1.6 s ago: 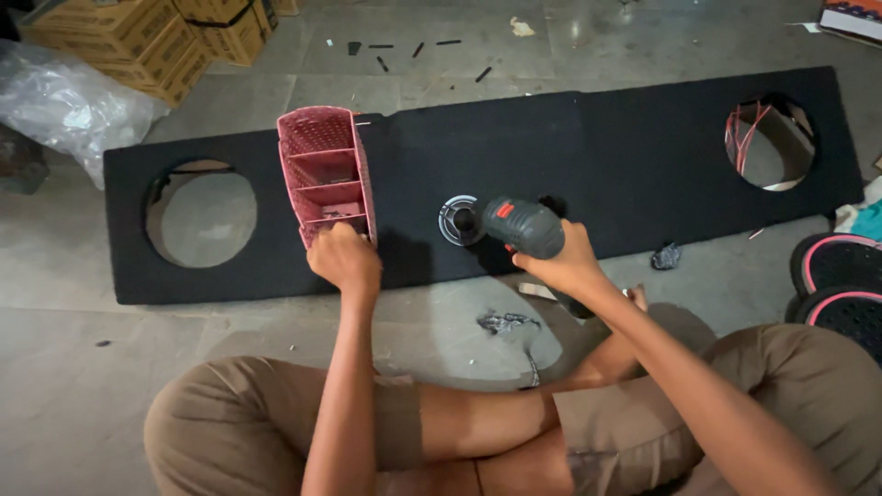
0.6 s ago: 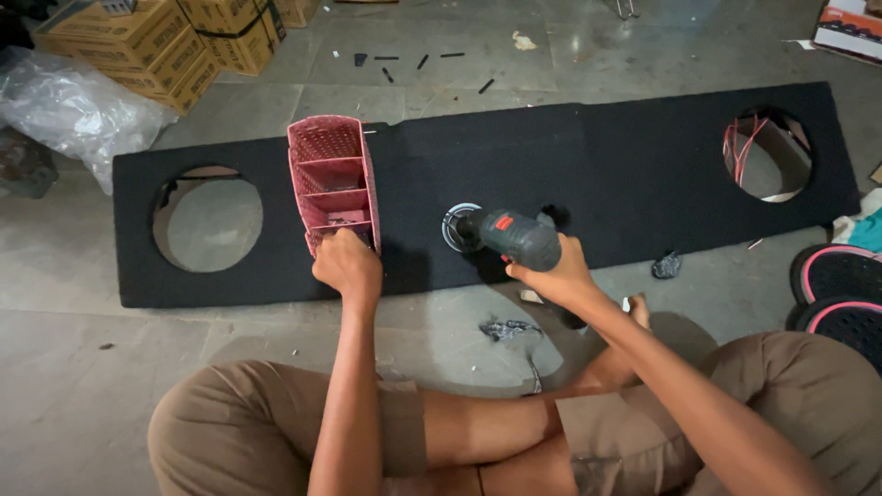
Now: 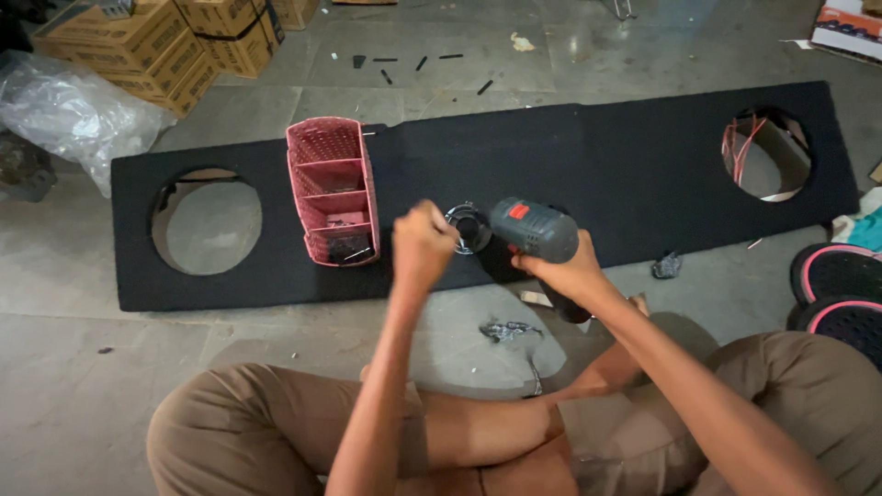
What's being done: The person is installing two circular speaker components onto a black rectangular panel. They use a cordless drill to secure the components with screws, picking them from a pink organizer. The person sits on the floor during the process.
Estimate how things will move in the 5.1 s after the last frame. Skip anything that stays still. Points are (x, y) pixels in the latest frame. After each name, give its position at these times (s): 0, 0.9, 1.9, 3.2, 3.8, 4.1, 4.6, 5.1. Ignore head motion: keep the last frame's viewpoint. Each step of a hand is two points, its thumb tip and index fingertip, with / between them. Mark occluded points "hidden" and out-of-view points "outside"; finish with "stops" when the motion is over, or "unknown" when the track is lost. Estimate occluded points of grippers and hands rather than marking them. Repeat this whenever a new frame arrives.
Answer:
cordless drill: (540, 234) (530, 244) (547, 275) (544, 265) (545, 266) (548, 254) (503, 218) (511, 222)
small screw: (449, 222) (468, 241) (467, 248) (474, 251) (474, 252) hidden hidden hidden
left hand: (443, 226)/(437, 228) (461, 239)/(472, 238) (459, 244)/(464, 254) (471, 266)/(484, 248) (471, 264)/(487, 253) (461, 264)/(474, 256) (451, 194)/(466, 191) (509, 185)/(523, 198)
right hand: (517, 259)/(515, 246) (516, 279)/(520, 261) (527, 311)/(525, 283) (524, 298)/(527, 281) (527, 300)/(526, 286) (532, 290)/(533, 280) (509, 263)/(514, 262) (507, 267)/(512, 265)

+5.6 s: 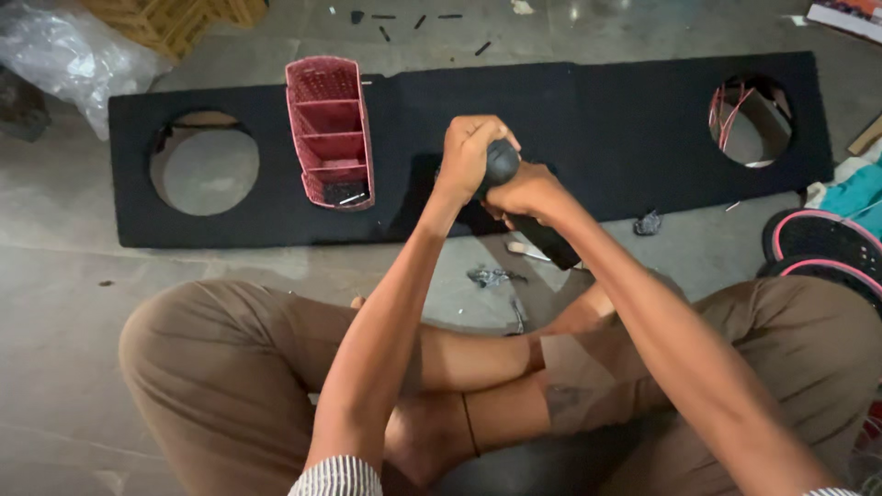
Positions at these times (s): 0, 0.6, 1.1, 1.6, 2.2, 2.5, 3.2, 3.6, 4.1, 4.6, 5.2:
cordless drill: (500, 164) (494, 165) (493, 166) (495, 168) (472, 170) (488, 175) (603, 146) (612, 143) (601, 141) (579, 158) (494, 185)
long black panel: (471, 152) (471, 152) (471, 152) (471, 152) (471, 152) (471, 152) (471, 152) (458, 125) (432, 133) (441, 140) (447, 142)
left hand: (497, 130)/(512, 144) (490, 130)/(505, 144) (490, 134)/(506, 147) (493, 137)/(510, 148) (464, 137)/(483, 149) (399, 147)/(421, 157) (506, 224)/(515, 191) (530, 227)/(527, 186) (478, 233)/(480, 187) (468, 215)/(472, 182) (497, 179)/(491, 189)
right hand: (488, 203)/(494, 206) (487, 205)/(496, 207) (496, 208)/(504, 209) (495, 210)/(499, 208) (483, 212)/(487, 198) (491, 217)/(489, 210) (578, 180)/(578, 173) (587, 177)/(588, 169) (579, 176)/(580, 164) (569, 190)/(599, 172) (516, 219)/(520, 185)

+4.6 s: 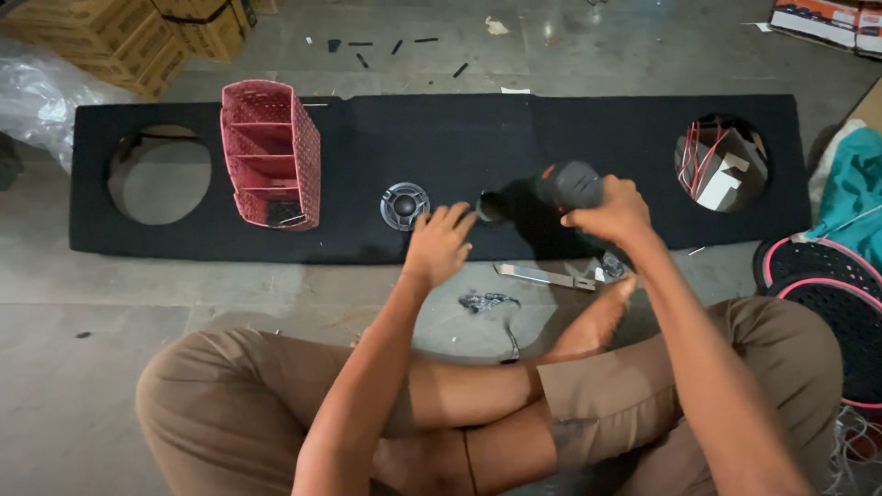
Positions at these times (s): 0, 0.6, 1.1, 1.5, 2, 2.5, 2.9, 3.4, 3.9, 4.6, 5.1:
cordless drill: (573, 190) (492, 217) (501, 228) (504, 225) (514, 228) (550, 212) (556, 219) (530, 214) (491, 215) stops
left hand: (466, 248)/(469, 215) (494, 212)/(488, 221) (498, 219)/(482, 211) (498, 211)/(473, 216) (443, 204)/(439, 208) (423, 234)/(390, 199) (422, 234)/(375, 198) (436, 209)/(420, 207) (473, 226)/(450, 222) (456, 206)/(436, 207) (489, 208)/(470, 203)
right hand: (565, 221)/(593, 202) (514, 250)/(517, 217) (519, 247)/(521, 217) (528, 241)/(525, 211) (541, 252)/(543, 217) (560, 241)/(578, 208) (559, 247)/(585, 214) (533, 240)/(553, 210) (531, 216)/(548, 182) (848, 494)/(845, 493) (798, 427)/(791, 423)

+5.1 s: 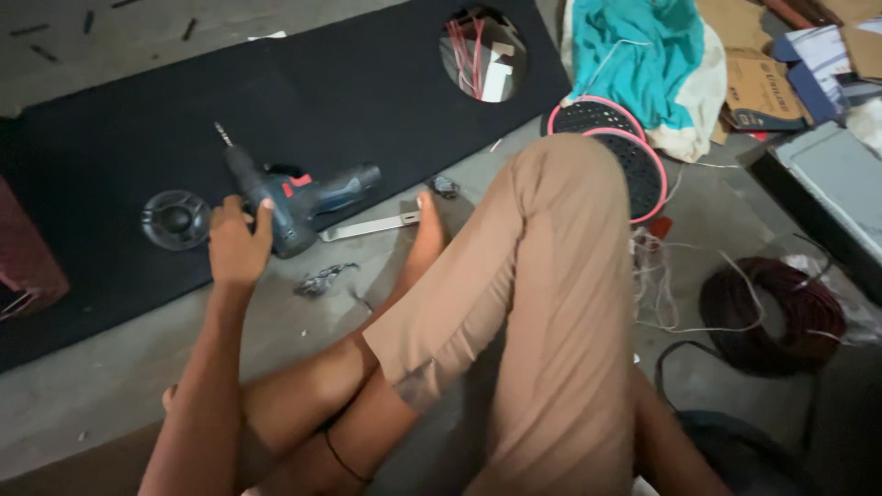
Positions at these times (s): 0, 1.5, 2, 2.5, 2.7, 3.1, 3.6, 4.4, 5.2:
cordless drill: (287, 201) (275, 219) (307, 232) (391, 212) stops
round black and silver speaker: hidden (649, 164) (261, 177) (298, 173) (297, 185) (275, 196) (280, 198) (238, 171) (266, 178)
left hand: (268, 205)/(246, 207) (294, 216)/(255, 230) (329, 216)/(294, 217) (356, 221)/(357, 224) (284, 212)/(280, 208) (262, 211)/(233, 182) (288, 233)/(245, 188) (239, 193)/(254, 194) (249, 209)/(243, 177)
right hand: (604, 278)/(600, 277) (665, 155)/(668, 157) (285, 163)/(287, 165) (322, 170)/(323, 167) (317, 175)/(317, 171) (300, 196)/(288, 166) (313, 202)/(307, 179) (309, 168)/(298, 166) (296, 167)/(286, 168)

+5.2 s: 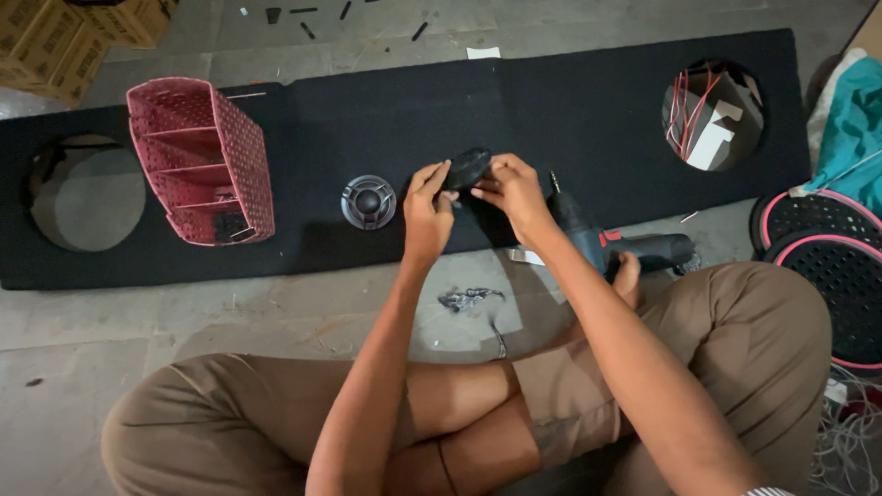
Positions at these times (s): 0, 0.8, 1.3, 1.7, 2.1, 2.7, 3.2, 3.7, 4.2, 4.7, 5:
round black and silver speaker: (466, 169) (472, 189) (474, 180) (463, 181) (465, 185) (468, 182) (468, 181) (470, 182) stops
left hand: (441, 193)/(448, 164) (436, 178)/(449, 167) (440, 177)/(446, 167) (439, 186)/(433, 174) (443, 192)/(437, 184) stops
right hand: (494, 167)/(485, 166) (493, 190)/(500, 182) (477, 190)/(475, 188) (480, 194)/(485, 178) (488, 193)/(489, 171) (489, 188)/(492, 169) (492, 187)/(498, 177) (494, 186)/(500, 179) (496, 182)/(498, 177) (497, 194)/(495, 182) (496, 197)/(494, 183)

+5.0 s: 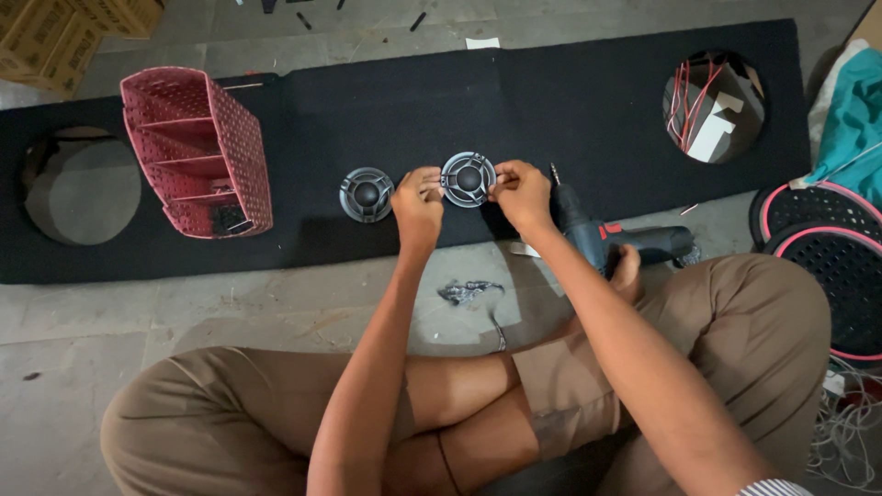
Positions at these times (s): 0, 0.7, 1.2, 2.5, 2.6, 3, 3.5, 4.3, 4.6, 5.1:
round black and silver speaker: (469, 179) (465, 183) (465, 182) (463, 173) (463, 159) (440, 150) (440, 159) (465, 176) stops
left hand: (433, 191)/(437, 172) (458, 208)/(446, 167) (456, 208)/(446, 166) (472, 197)/(442, 161) (458, 177)/(455, 162) (418, 160)/(443, 160) (414, 170)/(451, 161) (466, 206)/(453, 147) (463, 211)/(455, 149) (456, 205)/(448, 145)
right hand: (495, 188)/(493, 173) (480, 199)/(481, 159) (478, 203)/(482, 159) (499, 163)/(488, 150) (505, 154)/(489, 138) (509, 151)/(497, 145) (504, 154)/(492, 151) (493, 157)/(484, 165) (486, 169)/(481, 168) (484, 175)/(479, 167)

